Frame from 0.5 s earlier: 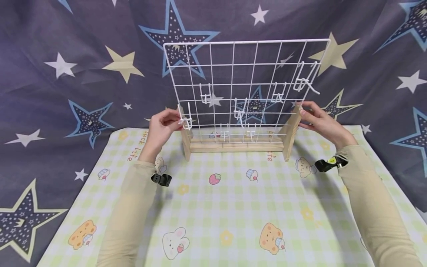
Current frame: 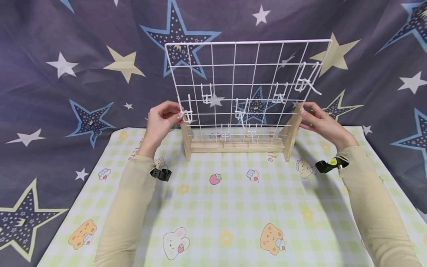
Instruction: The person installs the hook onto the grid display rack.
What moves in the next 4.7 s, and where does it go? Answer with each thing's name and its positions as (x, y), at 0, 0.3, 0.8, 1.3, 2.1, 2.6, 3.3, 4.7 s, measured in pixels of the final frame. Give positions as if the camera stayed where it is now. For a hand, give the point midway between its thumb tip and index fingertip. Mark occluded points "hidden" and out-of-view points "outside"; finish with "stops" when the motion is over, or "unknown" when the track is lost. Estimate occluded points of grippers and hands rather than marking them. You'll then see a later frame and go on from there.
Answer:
white wire hook: (187, 113) (185, 107) (183, 100) (182, 90) (183, 79) (184, 81) stops
left hand: (178, 112) (177, 107) (175, 99) (175, 90) (176, 77) (177, 79) (176, 87) (172, 129)

